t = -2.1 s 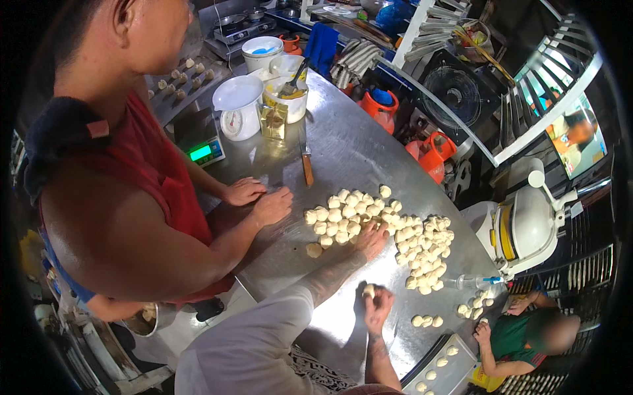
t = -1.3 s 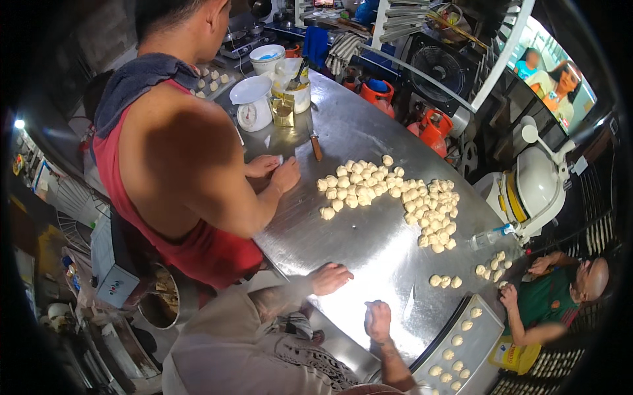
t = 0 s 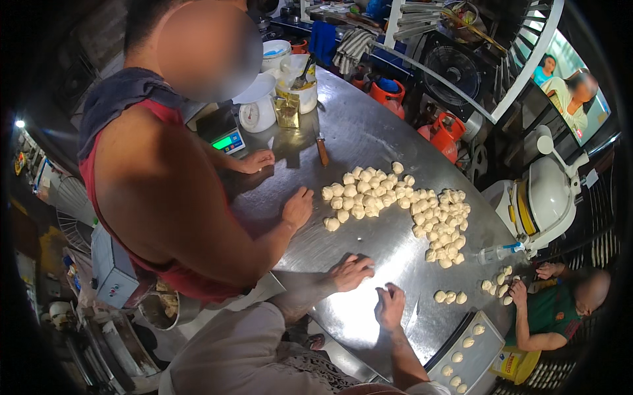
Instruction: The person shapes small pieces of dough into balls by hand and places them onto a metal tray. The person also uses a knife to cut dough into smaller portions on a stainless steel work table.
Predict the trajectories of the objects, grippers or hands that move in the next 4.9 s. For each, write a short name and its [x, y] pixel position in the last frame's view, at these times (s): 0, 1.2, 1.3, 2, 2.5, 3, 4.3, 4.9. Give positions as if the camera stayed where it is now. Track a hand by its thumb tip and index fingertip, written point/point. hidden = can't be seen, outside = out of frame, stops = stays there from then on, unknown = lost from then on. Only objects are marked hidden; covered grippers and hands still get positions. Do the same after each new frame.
left hand: [361, 275]/[366, 273] [361, 271]/[365, 271] [363, 271]/[367, 270] [354, 275]/[357, 276] [363, 271]/[365, 269] [360, 274]/[365, 273] [351, 280]/[354, 279] [360, 281]/[361, 280]

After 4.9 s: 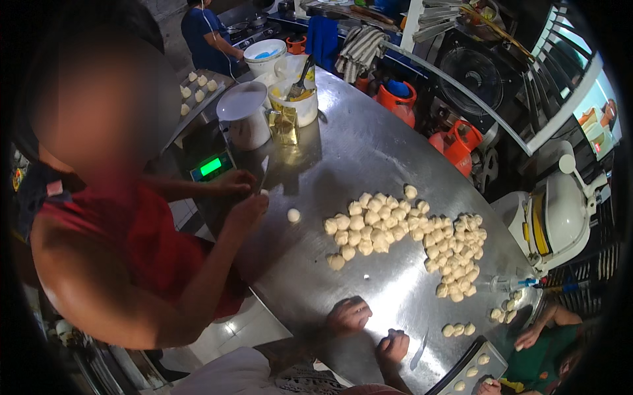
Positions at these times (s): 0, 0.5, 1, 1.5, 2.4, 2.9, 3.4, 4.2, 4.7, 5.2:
left hand: [367, 315]/[368, 315] [366, 322]/[368, 316] [366, 323]/[368, 317] [367, 313]/[369, 311] [356, 317]/[360, 315] [355, 308]/[359, 308] [364, 306]/[368, 304] [368, 304]/[372, 303] [361, 315]/[364, 314] [356, 314]/[360, 314]
right hand: [390, 338]/[390, 332] [385, 339]/[388, 337] [385, 339]/[389, 336] [390, 335]/[393, 328] [388, 342]/[388, 333] [393, 336]/[391, 330] [395, 326]/[396, 319] [393, 328]/[395, 321] [388, 337]/[389, 331] [394, 339]/[397, 334]

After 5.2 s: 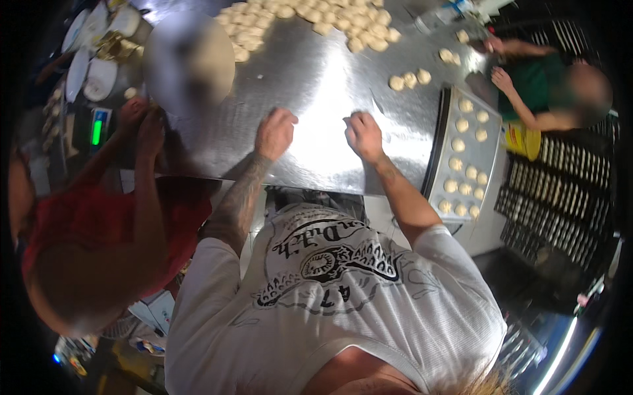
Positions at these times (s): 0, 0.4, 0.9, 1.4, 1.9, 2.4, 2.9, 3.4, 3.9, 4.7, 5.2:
small dough ball: hidden [342, 121] [341, 121] [344, 124] [345, 127] [351, 129] [351, 129] [351, 129] [371, 148] [481, 127] [481, 127]
small dough ball: hidden [281, 118] [278, 118] [278, 118] [278, 118] [285, 117] [288, 119] [289, 121] [346, 140] [472, 152] [472, 152]
small knife blade: [368, 124] [367, 128] [365, 132] [359, 132] [365, 152] [286, 127] [299, 137] [382, 127] hidden hidden hidden
left hand: [288, 120]/[292, 118] [285, 115]/[286, 105] [341, 132]/[334, 114] [344, 135]/[340, 120] [344, 138]/[337, 122] [289, 127]/[279, 112] [291, 129]/[282, 110] [296, 136]/[281, 108] [350, 147]/[339, 124] [424, 169]/[426, 161] [265, 52]/[252, 41]
right hand: [344, 122]/[343, 115] [377, 119]/[385, 117] [357, 143]/[359, 131] [361, 144]/[356, 128] [370, 158]/[364, 143] [308, 141]/[300, 125] [317, 148]/[309, 132] [380, 143]/[382, 127] [371, 155]/[379, 135] [419, 180]/[423, 161] [277, 59]/[279, 40]

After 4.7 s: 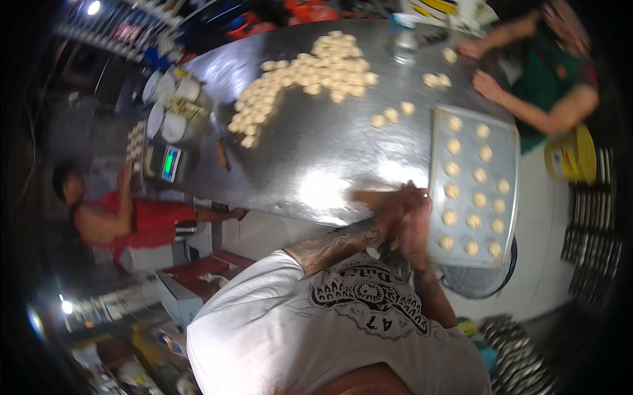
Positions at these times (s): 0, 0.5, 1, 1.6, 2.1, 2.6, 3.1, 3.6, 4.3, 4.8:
left hand: [416, 198]/[425, 191] [278, 120]/[269, 113] [277, 135]/[270, 130] [312, 174]/[316, 169] [310, 169]/[313, 162] [313, 165]/[317, 158] [313, 175]/[315, 171] [308, 174]/[312, 172] stops
right hand: [402, 207]/[411, 189] [286, 123]/[286, 109] [315, 137]/[320, 133] [341, 185]/[332, 180] [339, 172]/[330, 170] [331, 170]/[325, 167] [336, 175]/[331, 171] [349, 178]/[342, 174] [338, 173]/[332, 169] [347, 175]/[339, 170]

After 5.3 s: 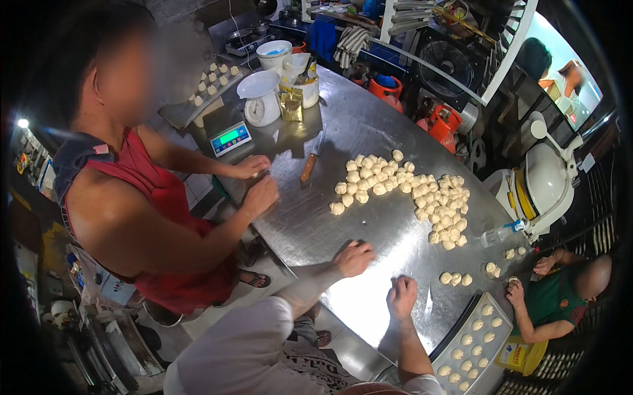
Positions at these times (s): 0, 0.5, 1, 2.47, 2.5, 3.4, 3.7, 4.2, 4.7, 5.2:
small knife blade: [428, 302] [428, 302] [428, 302] [428, 302] [428, 302] [396, 324] [398, 309] [394, 327] [364, 287] [366, 272]
left hand: [365, 261]/[368, 261] [368, 267]/[370, 267] [356, 274]/[360, 275] [366, 267]/[370, 263] [363, 267]/[367, 262] [383, 304]/[388, 293] [382, 305]/[386, 296] [379, 310]/[386, 294] [354, 275]/[357, 262] [356, 281]/[359, 267]
right hand: [393, 288]/[392, 282] [387, 288]/[386, 284] [387, 301]/[386, 296] [398, 286]/[407, 284] [405, 288]/[415, 288] [392, 330]/[395, 317] [392, 323]/[395, 311] [392, 337]/[394, 325] [365, 297]/[368, 284] [365, 294]/[369, 279]

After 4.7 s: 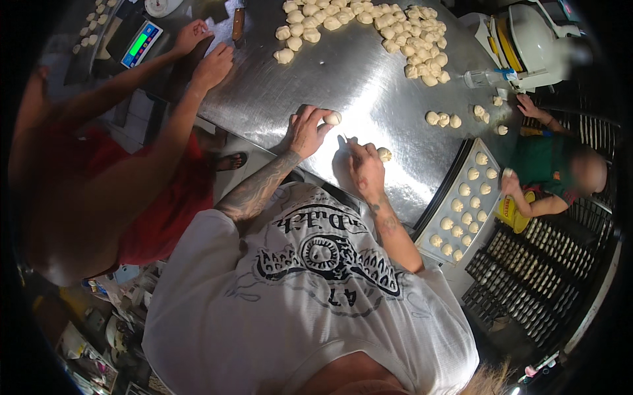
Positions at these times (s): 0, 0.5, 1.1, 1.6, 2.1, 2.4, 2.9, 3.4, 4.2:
small knife blade: [345, 139] [343, 122] [412, 145] [413, 141] [413, 141] [413, 141] [413, 141] [413, 141] hidden
small dough ball: [384, 154] [384, 154] [384, 154] [437, 209] [452, 240] [443, 255] [449, 247] [448, 241] hidden
small dough ball: [332, 118] [335, 122] [327, 120] [404, 169] [425, 191] [430, 202] [440, 234] [443, 234] hidden
left hand: [329, 126]/[329, 111] [334, 133]/[333, 116] [327, 128]/[327, 111] [395, 172]/[396, 156] [414, 191]/[418, 178] [416, 201]/[423, 189] [423, 235]/[434, 223] [427, 235]/[439, 222] [388, 58]/[387, 48]
right hand: [349, 150]/[348, 135] [348, 147]/[348, 128] [388, 158]/[399, 147] [425, 211]/[435, 199] [439, 239]/[449, 229] [431, 257]/[441, 246] [437, 246]/[448, 245] [440, 241]/[455, 236] [396, 43]/[408, 45]

